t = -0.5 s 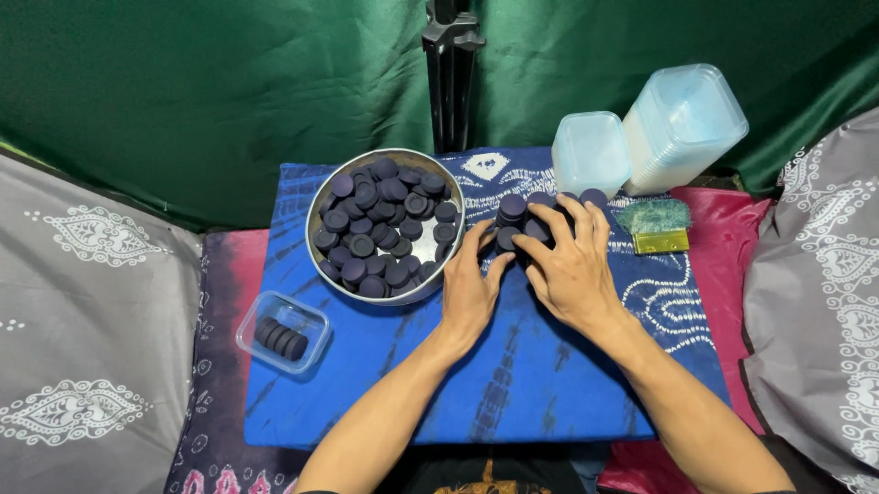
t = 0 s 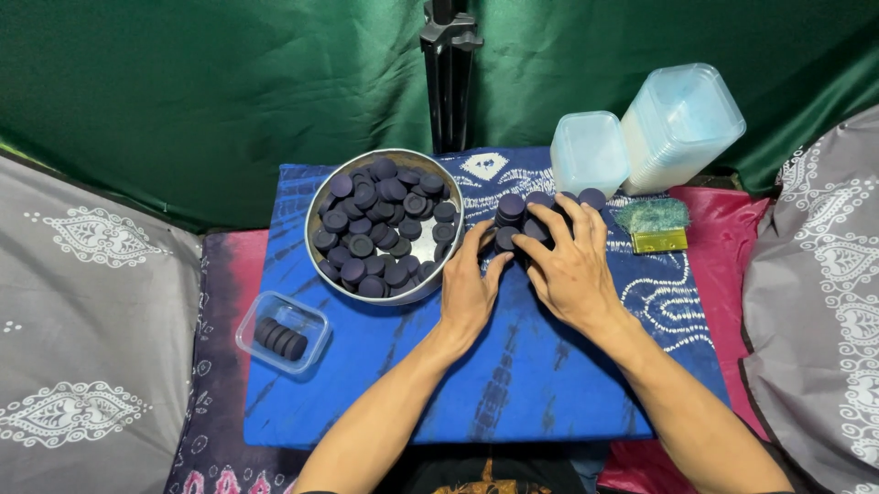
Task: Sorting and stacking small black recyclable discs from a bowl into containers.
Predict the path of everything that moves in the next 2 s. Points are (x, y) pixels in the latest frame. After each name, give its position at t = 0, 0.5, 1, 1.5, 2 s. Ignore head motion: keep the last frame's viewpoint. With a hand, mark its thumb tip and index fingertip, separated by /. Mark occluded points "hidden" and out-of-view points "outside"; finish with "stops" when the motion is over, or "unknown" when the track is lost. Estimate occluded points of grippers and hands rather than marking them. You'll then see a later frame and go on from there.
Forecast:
left hand: (512, 255)/(492, 218) (510, 256)/(488, 217) (471, 254)/(457, 220) (359, 258)/(348, 242) (360, 250)/(353, 237)
right hand: (536, 259)/(519, 240) (536, 260)/(518, 238) (508, 244)/(493, 232) (377, 264)/(373, 252) (372, 261)/(369, 253)

